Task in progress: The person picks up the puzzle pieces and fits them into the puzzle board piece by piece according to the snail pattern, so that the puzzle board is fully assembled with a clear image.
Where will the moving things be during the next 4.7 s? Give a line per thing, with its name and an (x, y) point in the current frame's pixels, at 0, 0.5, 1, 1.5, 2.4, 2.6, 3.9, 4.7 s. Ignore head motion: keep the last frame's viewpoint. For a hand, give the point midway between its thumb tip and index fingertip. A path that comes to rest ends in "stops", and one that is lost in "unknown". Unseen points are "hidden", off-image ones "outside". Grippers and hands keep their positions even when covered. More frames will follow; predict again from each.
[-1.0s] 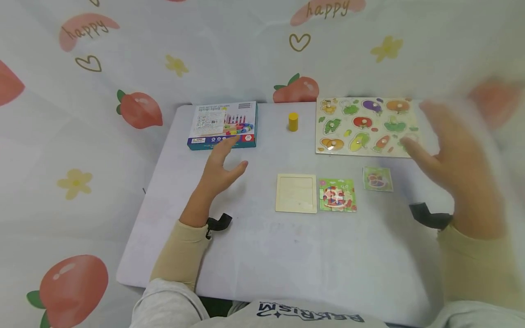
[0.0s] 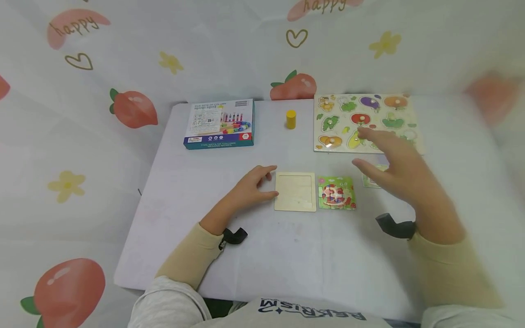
green corner puzzle piece with pink flower: (323, 182) (323, 182) (323, 182) (323, 182) (322, 181) (322, 181) (305, 169) (285, 175)
right hand: (355, 149) (335, 160) (323, 177) (322, 183) (323, 184) (325, 183) (307, 171) (286, 176)

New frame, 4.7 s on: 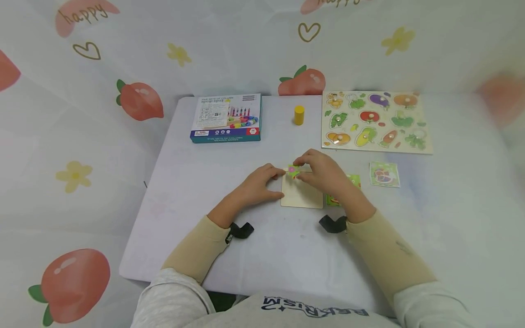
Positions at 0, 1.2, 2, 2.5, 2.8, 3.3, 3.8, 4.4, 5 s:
right hand: (294, 172) (291, 180) (292, 177) (302, 172) (314, 168) (335, 165) (346, 172) (342, 181) (343, 180)

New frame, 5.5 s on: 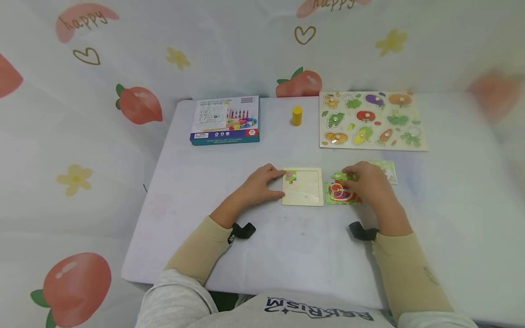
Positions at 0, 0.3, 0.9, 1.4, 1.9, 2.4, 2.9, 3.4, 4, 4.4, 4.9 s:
green edge puzzle piece with red tab: (340, 178) (343, 174) (346, 159) (324, 157) (308, 165) (302, 173) stops
right hand: (342, 179) (345, 176) (349, 162) (327, 161) (309, 168) (302, 174) (301, 176) (302, 176) (303, 179) (304, 175) (318, 172)

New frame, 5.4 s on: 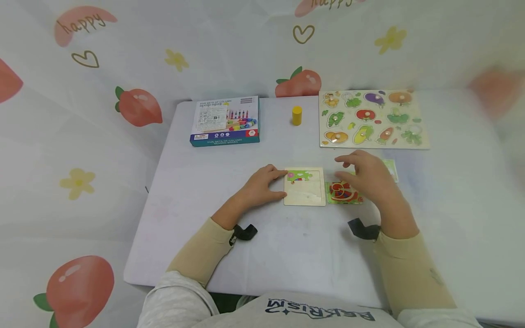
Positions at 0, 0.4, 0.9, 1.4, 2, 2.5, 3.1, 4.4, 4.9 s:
green corner puzzle piece with white flowers: (355, 176) (355, 176) (354, 176) (354, 177) (355, 177) (358, 169) (348, 159) (315, 174) (315, 175)
right hand: (335, 169) (349, 171) (354, 178) (354, 179) (357, 179) (360, 170) (349, 160) (316, 173) (316, 176)

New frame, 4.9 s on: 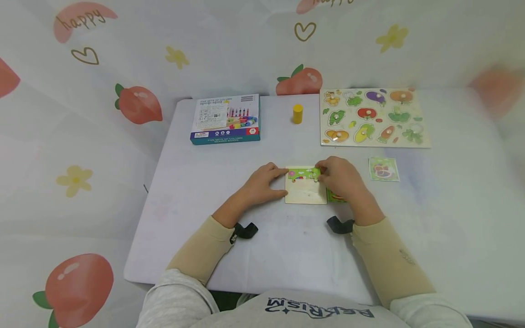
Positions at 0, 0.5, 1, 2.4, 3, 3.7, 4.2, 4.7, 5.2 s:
green and red edge puzzle piece: hidden hidden hidden (335, 185) (334, 185) (340, 181) (344, 171) (333, 167) (308, 173)
right hand: (317, 175) (317, 179) (323, 175) (335, 188) (335, 188) (341, 184) (346, 175) (335, 170) (308, 176)

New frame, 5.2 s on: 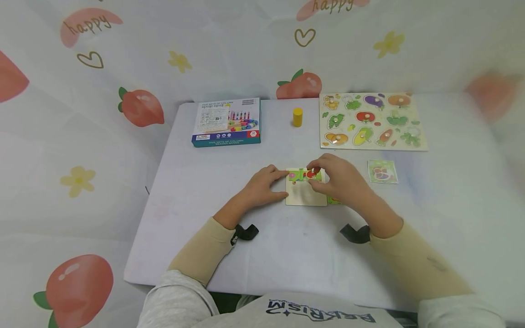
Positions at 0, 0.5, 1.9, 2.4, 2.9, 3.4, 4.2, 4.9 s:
green and red edge puzzle piece: (308, 174) (295, 183) stops
right hand: (308, 177) (295, 186) (295, 187) (295, 189) (296, 189) (296, 190) (315, 188) (340, 188)

